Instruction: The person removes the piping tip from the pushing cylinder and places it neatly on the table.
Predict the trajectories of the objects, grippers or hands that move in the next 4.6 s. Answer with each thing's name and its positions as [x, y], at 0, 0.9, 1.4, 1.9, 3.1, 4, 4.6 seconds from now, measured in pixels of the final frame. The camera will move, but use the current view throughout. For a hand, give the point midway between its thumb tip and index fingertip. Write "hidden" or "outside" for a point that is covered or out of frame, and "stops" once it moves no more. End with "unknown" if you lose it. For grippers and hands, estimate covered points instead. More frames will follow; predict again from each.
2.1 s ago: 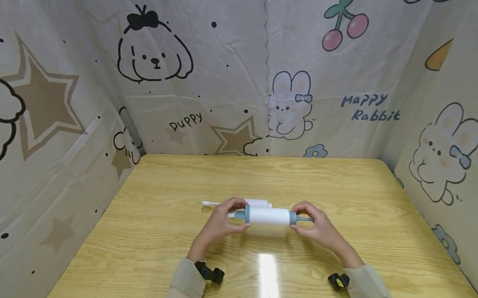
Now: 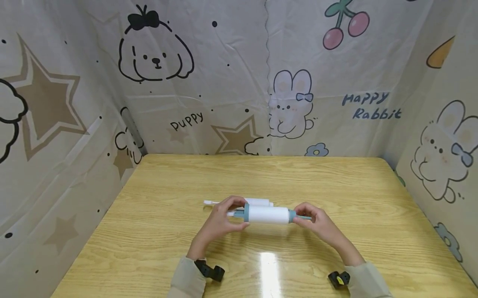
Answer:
white cylinder with blue plunger: [266, 214] [265, 213] [265, 214] [264, 214] [253, 221] [251, 229] [249, 229]
left hand: [247, 211] [247, 211] [247, 211] [246, 211] [236, 217] [236, 225] [234, 226]

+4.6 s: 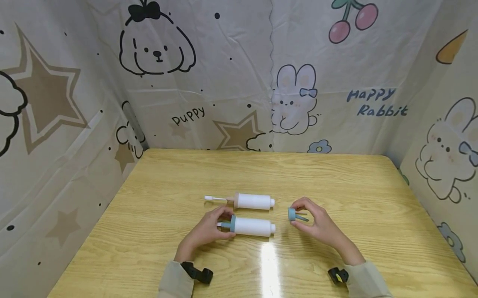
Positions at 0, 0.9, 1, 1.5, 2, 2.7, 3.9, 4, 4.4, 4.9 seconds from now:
blue screw ring: [292, 214] [290, 215] [288, 215] [281, 215] [275, 216] [270, 214] stops
blue piping tip: [302, 218] [299, 217] [298, 218] [290, 219] [284, 221] [280, 217] [263, 214] stops
left hand: [235, 222] [238, 210] [241, 209] [258, 211] [269, 214] [268, 213] stops
right hand: [289, 214] [287, 215] [286, 215] [279, 216] [272, 217] [276, 217] [274, 219] [274, 219] [274, 220] [271, 214]

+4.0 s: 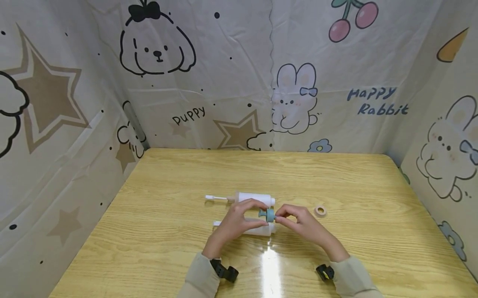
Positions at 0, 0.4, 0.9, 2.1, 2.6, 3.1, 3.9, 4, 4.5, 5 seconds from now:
blue screw ring: [270, 215] [270, 216] [270, 215] [281, 214] [299, 215] [312, 217] [331, 220] [331, 220] [329, 221] [329, 225]
blue piping tip: [264, 214] [263, 215] [263, 215] [262, 211] [269, 213] [280, 215] [295, 218] stops
left hand: [267, 215] [266, 215] [265, 214] [260, 212] [267, 213] [278, 215] [292, 217] [293, 217] stops
right hand: [274, 218] [274, 219] [271, 213] [279, 214] [298, 214] [310, 215] [328, 219] [329, 219] [326, 219] [326, 225]

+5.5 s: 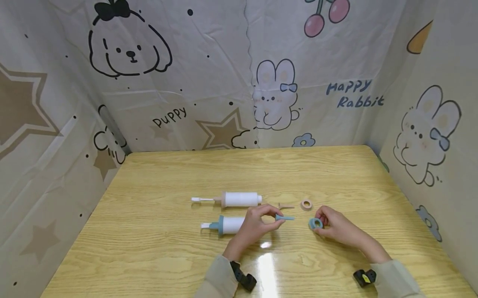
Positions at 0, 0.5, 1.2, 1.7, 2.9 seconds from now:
blue piping tip: [285, 218] [289, 221] [294, 224] [296, 227] [296, 228]
left hand: [282, 217] [286, 220] [292, 221] [291, 225] [291, 226]

